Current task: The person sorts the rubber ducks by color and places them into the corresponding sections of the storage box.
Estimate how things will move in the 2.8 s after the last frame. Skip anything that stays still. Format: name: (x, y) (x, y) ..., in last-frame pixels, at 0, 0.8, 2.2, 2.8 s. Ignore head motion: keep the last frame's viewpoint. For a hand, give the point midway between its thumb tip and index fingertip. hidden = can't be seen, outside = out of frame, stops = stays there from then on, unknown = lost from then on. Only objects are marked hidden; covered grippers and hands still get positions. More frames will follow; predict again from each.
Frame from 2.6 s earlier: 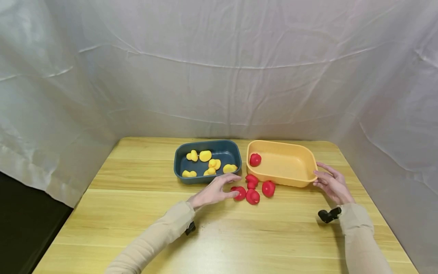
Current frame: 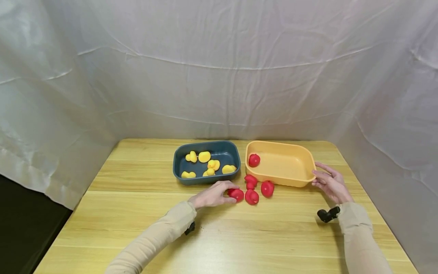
red rubber duck: (237, 195) (238, 193) (241, 175) (247, 169)
left hand: (240, 195) (242, 194) (243, 176) (249, 170)

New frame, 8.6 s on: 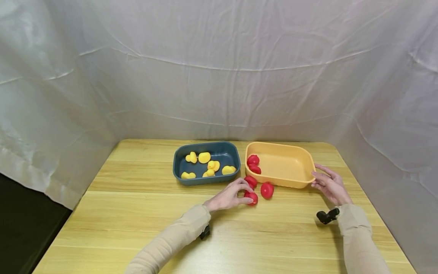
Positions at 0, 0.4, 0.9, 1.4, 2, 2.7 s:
red rubber duck: (251, 198) (250, 197) (249, 196) (247, 191) (247, 183) (256, 172)
left hand: (255, 198) (253, 196) (251, 195) (248, 190) (249, 181) (259, 170)

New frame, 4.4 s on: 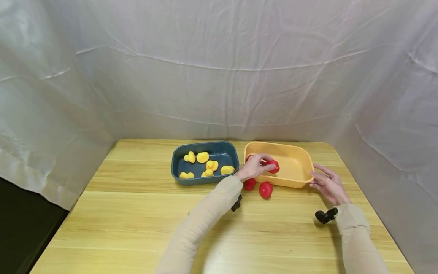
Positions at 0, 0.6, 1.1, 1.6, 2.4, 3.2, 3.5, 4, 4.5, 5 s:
red rubber duck: (266, 190) (266, 190) (266, 190) (266, 190) (265, 191) (264, 196) (262, 198) stops
left hand: (275, 165) (272, 163) (263, 178) (266, 186) (271, 193) (269, 196) (268, 197) (265, 196) stops

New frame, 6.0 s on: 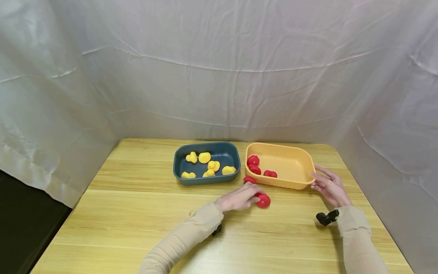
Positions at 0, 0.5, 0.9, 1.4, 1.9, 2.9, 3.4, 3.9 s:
red rubber duck: (263, 200) (264, 196) (265, 192) (267, 185) (269, 178) (268, 163) (270, 158) (270, 155)
left hand: (264, 197) (265, 195) (266, 191) (267, 185) (269, 178) (270, 163) (273, 158) (273, 154)

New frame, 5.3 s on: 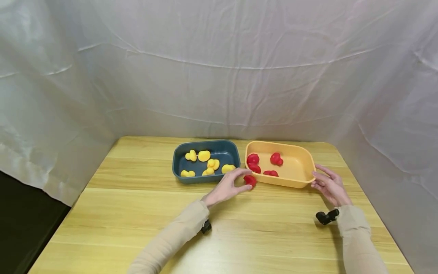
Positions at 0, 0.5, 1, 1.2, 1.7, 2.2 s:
red rubber duck: (250, 182) (250, 182) (250, 182) (251, 184) (254, 190) (254, 191)
left hand: (254, 180) (251, 185) (250, 185) (250, 186) (252, 188) (256, 191)

